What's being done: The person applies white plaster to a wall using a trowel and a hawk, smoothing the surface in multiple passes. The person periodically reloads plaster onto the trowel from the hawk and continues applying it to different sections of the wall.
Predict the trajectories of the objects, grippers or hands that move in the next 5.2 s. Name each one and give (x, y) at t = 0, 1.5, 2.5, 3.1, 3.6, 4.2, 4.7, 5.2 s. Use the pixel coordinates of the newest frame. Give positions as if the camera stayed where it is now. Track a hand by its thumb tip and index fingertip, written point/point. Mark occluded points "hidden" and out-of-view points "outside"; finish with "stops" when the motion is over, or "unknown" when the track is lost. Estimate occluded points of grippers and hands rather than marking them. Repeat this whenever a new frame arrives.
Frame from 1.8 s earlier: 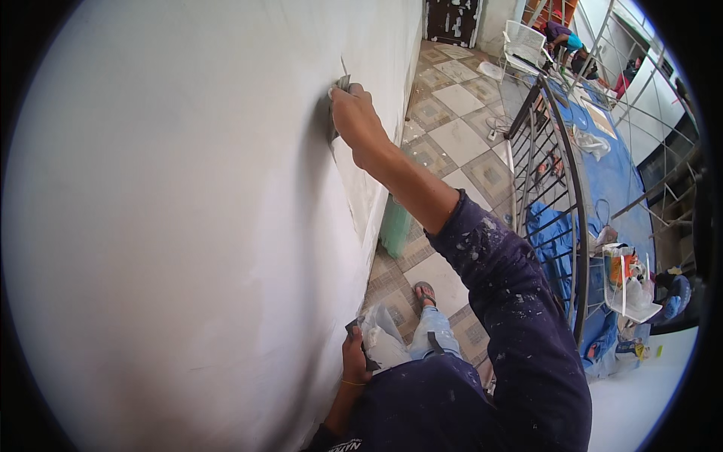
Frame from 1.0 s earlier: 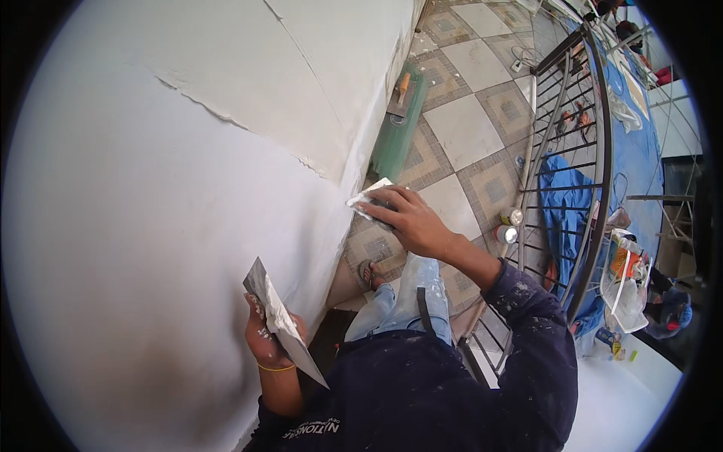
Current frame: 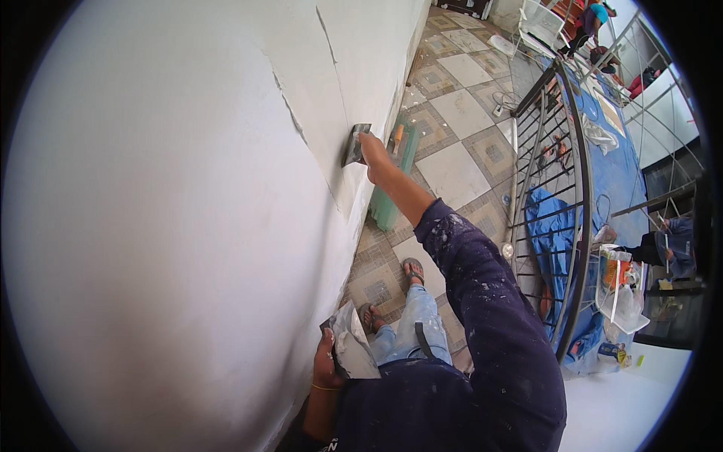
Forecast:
small metal putty blade: (357, 146) (358, 208) (304, 1) (456, 287) (413, 251) (487, 222) (455, 267) (483, 223)
large metal plastering blade: (351, 341) (342, 367) (360, 334) (382, 308) (349, 246) (344, 277) (381, 326) (405, 308)
left hand: (323, 328)/(348, 324) (306, 347)/(328, 347) (338, 320)/(364, 317) (326, 273)/(378, 251) (335, 290)/(305, 259) (306, 285)/(319, 263) (342, 313)/(364, 277) (370, 289)/(394, 269)
right hand: (357, 134)/(352, 138) (358, 206)/(356, 208) outside/(298, 7) (471, 298)/(429, 343) (446, 234)/(415, 232) (504, 245)/(484, 195) (461, 294)/(427, 313) (511, 224)/(487, 208)

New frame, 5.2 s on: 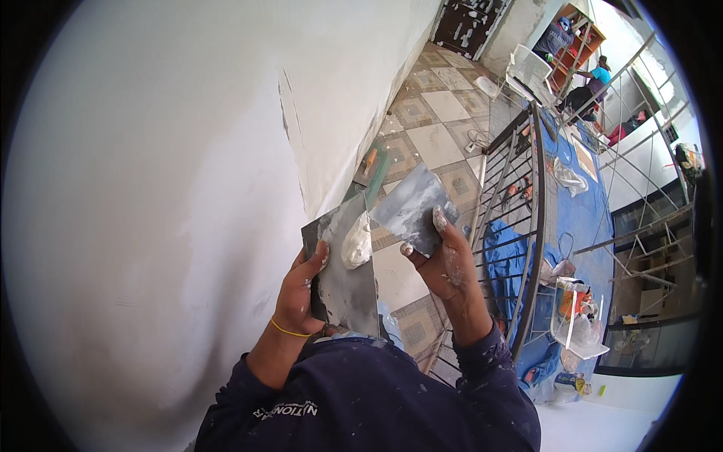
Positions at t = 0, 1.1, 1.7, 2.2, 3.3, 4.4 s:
small metal putty blade: (416, 210) (316, 248) (312, 231) (307, 168) (364, 235) (318, 231)
large metal plastering blade: (345, 267) (293, 351) (302, 347) (318, 325) (288, 259) (280, 333)
left hand: (318, 244)/(340, 236) (277, 343)/(279, 349) (289, 339)/(294, 341) (306, 316)/(311, 316) (266, 265)/(273, 252) (278, 340)/(274, 328)
right hand: (438, 211)/(421, 200) (319, 245)/(315, 246) (313, 225)/(310, 227) (307, 158)/(307, 159) (369, 247)/(356, 228) (318, 226)/(315, 227)

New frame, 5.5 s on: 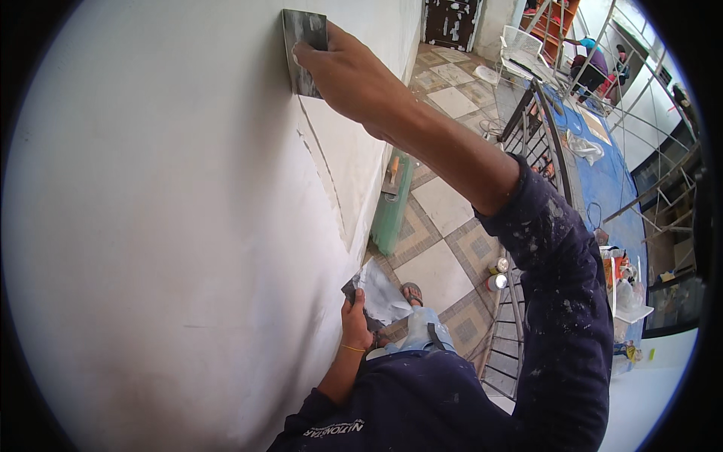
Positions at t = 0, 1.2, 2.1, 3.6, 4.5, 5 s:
small metal putty blade: (305, 53) (356, 243) (303, 53) (359, 268) (340, 196) (272, 79)
large metal plastering blade: (378, 293) (353, 361) (374, 316) (330, 365) (351, 329) (372, 313)
left hand: (358, 290)/(367, 286) (336, 352)/(345, 346) (362, 307)/(378, 302) (330, 372)/(325, 360) (351, 336)/(347, 322) (353, 311)/(358, 305)
right hand: (305, 63)/(305, 56) (355, 238)/(354, 237) (302, 47)/(297, 60) (359, 265)/(356, 265) (340, 190)/(343, 184) (266, 113)/(275, 101)

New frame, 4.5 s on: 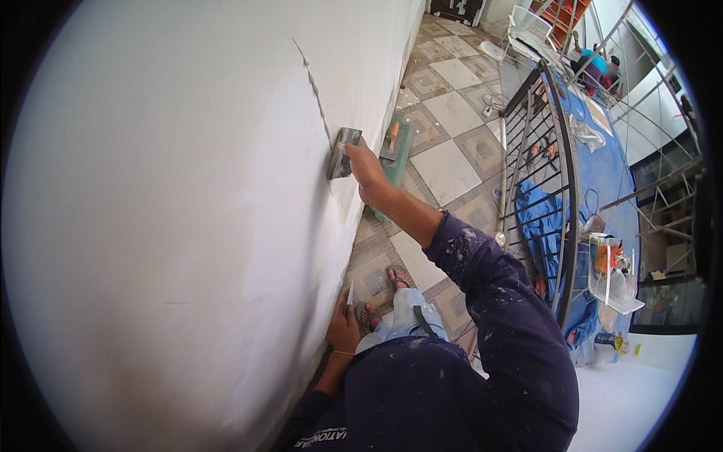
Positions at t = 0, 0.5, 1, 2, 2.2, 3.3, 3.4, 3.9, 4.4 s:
small metal putty blade: (343, 154) (286, 8) (378, 250) (348, 197) (342, 153) (378, 243) (370, 241) (350, 218) (349, 153)
large metal plastering blade: (349, 298) (373, 281) (337, 303) (360, 324) (368, 310) (339, 310) (335, 322) (342, 356) (363, 319)
left hand: (349, 306)/(345, 291) (353, 279)/(358, 272) (313, 292)/(336, 282) (346, 318)/(358, 309) (355, 306)/(369, 299) (315, 296)/(335, 282) (308, 311)/(329, 301) (319, 342)/(334, 338) (350, 309)/(364, 302)
right hand: (344, 147)/(347, 142) (277, 40)/(285, 35) (401, 269)/(372, 263) (347, 194)/(343, 189) (341, 146)/(333, 146) (393, 262)/(369, 253) (379, 250)/(364, 235) (348, 213)/(347, 213) (349, 143)/(341, 146)

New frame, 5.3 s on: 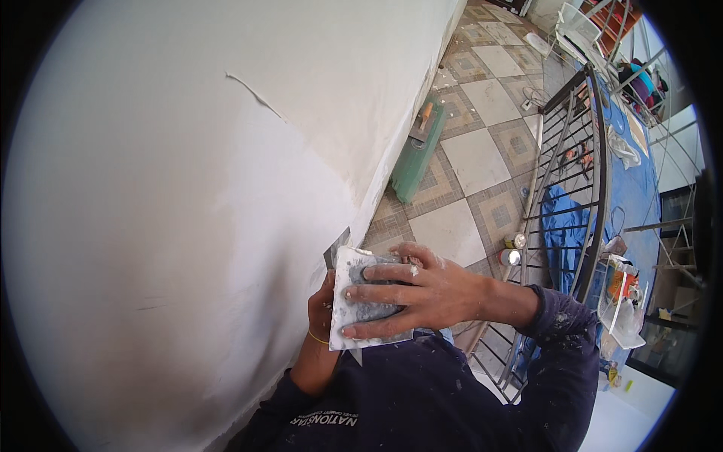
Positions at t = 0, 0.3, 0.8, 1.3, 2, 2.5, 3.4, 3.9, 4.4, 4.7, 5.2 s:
small metal putty blade: (371, 297) (383, 214) (366, 206) (347, 149) (194, 33) (504, 218) (609, 141) (633, 95) (587, 35) (547, 33) (558, 29)
large metal plastering blade: (339, 249) (330, 319) (341, 330) (366, 298) (375, 285) (407, 257) (594, 121) (612, 90) (577, 31) outside outside
left hand: (326, 275)/(353, 259) (307, 303)/(323, 294) (321, 314)/(333, 309) (354, 287)/(371, 286) (363, 273)/(383, 270) (375, 235)/(412, 239) (585, 100)/(592, 111) (611, 74)/(612, 85) (573, 22)/(576, 30) outside outside
right hand: (389, 314)/(346, 332) (384, 225)/(376, 215) (364, 200)/(361, 202) (348, 136)/(338, 139) (213, 96)/(208, 61) (502, 245)/(487, 219) (602, 156)/(614, 134) (634, 88)/(624, 80) (589, 31)/(581, 30) (547, 23)/(544, 30) (560, 27)/(558, 30)

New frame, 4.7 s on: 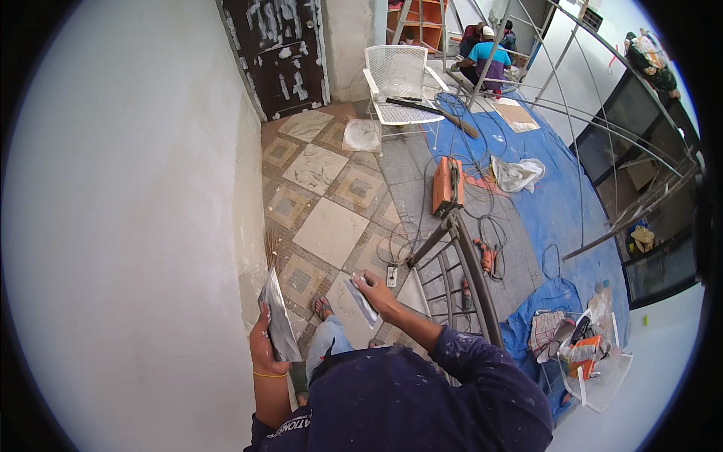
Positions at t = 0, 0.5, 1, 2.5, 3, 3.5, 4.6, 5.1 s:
small metal putty blade: (360, 301) (377, 191) (341, 121) (381, 148) (382, 146) (366, 134) stops
large metal plastering blade: (279, 318) (248, 158) (259, 97) (322, 96) (328, 103) (333, 105) (333, 105) (337, 109)
left hand: (262, 305)/(278, 300) (238, 149)/(246, 150) (252, 94)/(259, 92) (319, 97)/(323, 98) (326, 105)/(328, 101) (331, 101)/(335, 103) (332, 99)/(336, 103) (336, 103)/(340, 107)
right hand: (352, 276)/(354, 284) (379, 183)/(378, 186) (341, 118)/(341, 120) (380, 149)/(384, 152) (380, 147)/(382, 148) (364, 138)/(366, 134) stops

